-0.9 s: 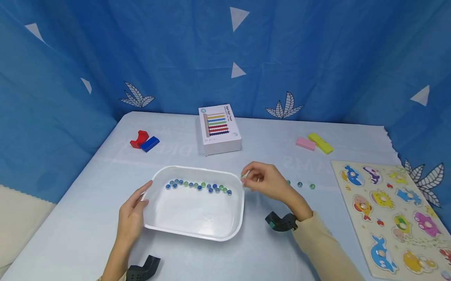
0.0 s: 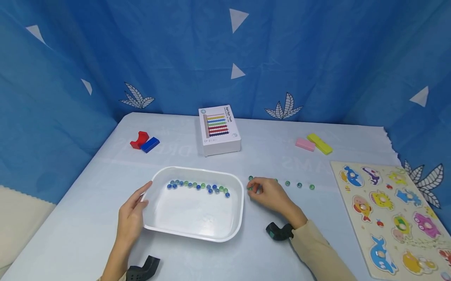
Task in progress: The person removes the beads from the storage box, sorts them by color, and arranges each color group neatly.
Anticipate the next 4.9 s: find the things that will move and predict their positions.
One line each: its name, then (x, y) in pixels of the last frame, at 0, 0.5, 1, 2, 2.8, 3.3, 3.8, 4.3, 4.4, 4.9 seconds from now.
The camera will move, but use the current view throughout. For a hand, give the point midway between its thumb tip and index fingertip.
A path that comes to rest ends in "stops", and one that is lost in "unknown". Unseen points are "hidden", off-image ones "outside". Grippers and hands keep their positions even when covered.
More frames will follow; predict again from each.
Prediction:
green glass bead: (203, 186) (203, 186) (203, 186) (203, 186) hidden hidden (192, 189) (236, 179) (253, 181) (264, 194)
right hand: (248, 193) (248, 193) (249, 194) (246, 180) (199, 186) (194, 190) (189, 192) (234, 181) (251, 184) (264, 198)

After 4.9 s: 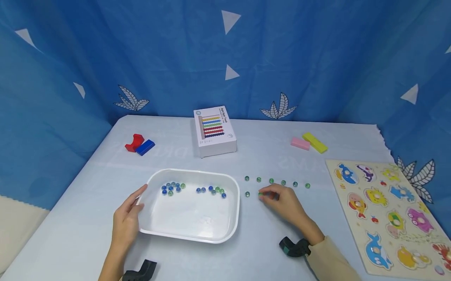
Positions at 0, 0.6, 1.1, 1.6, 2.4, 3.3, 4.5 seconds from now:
right hand: (260, 198) (258, 198) (258, 198) (259, 198) (255, 197) (259, 198) (254, 187)

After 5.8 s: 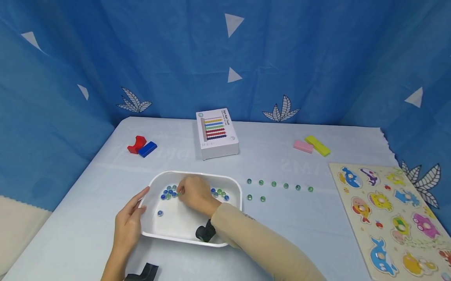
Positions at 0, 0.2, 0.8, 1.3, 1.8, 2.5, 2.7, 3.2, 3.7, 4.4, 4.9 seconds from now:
green glass bead: (202, 187) (216, 186) (262, 183) (277, 199) (274, 199) stops
right hand: (177, 195) (173, 195) (260, 187) (278, 203) (275, 203) (274, 204) (274, 204) (275, 204) (274, 204) (210, 183) (165, 196)

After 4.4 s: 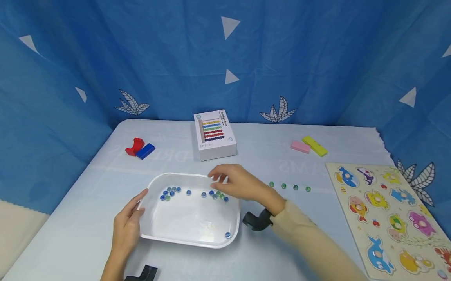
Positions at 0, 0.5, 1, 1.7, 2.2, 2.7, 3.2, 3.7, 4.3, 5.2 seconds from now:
green glass bead: (168, 198) (167, 198) (162, 199) (286, 192) (288, 201) stops
right hand: (208, 184) (163, 197) (159, 201) (284, 195) (287, 206) (285, 205) (274, 201) (273, 203) (272, 204) (266, 192)

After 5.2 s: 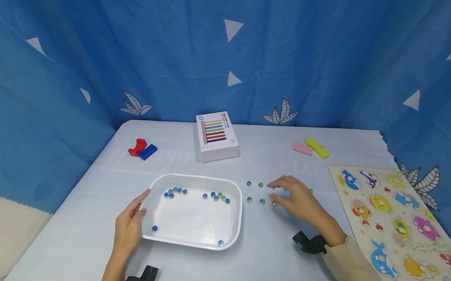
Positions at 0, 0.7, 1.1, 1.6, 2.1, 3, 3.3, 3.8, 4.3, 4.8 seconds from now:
green glass bead: (220, 195) (220, 195) (217, 192) (214, 187) (304, 197) (301, 204) stops
right hand: (268, 194) (211, 192) (209, 200) (212, 189) (302, 199) (300, 208) (300, 208) (300, 209) (288, 194) (241, 188)

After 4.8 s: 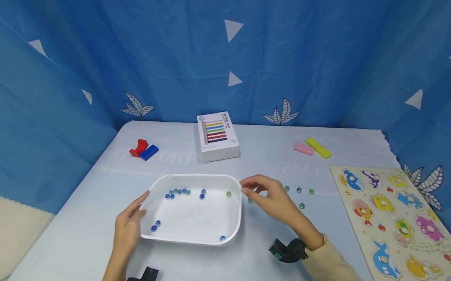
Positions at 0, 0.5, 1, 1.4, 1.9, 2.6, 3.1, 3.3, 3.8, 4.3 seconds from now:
green glass bead: (228, 194) (228, 194) (228, 194) (180, 197) (186, 186) (317, 207) (314, 207) (314, 207) (315, 207) hidden
right hand: (241, 188) (218, 192) (183, 199) (177, 201) (186, 190) (317, 207) (314, 210) (314, 210) (314, 209) (268, 189)

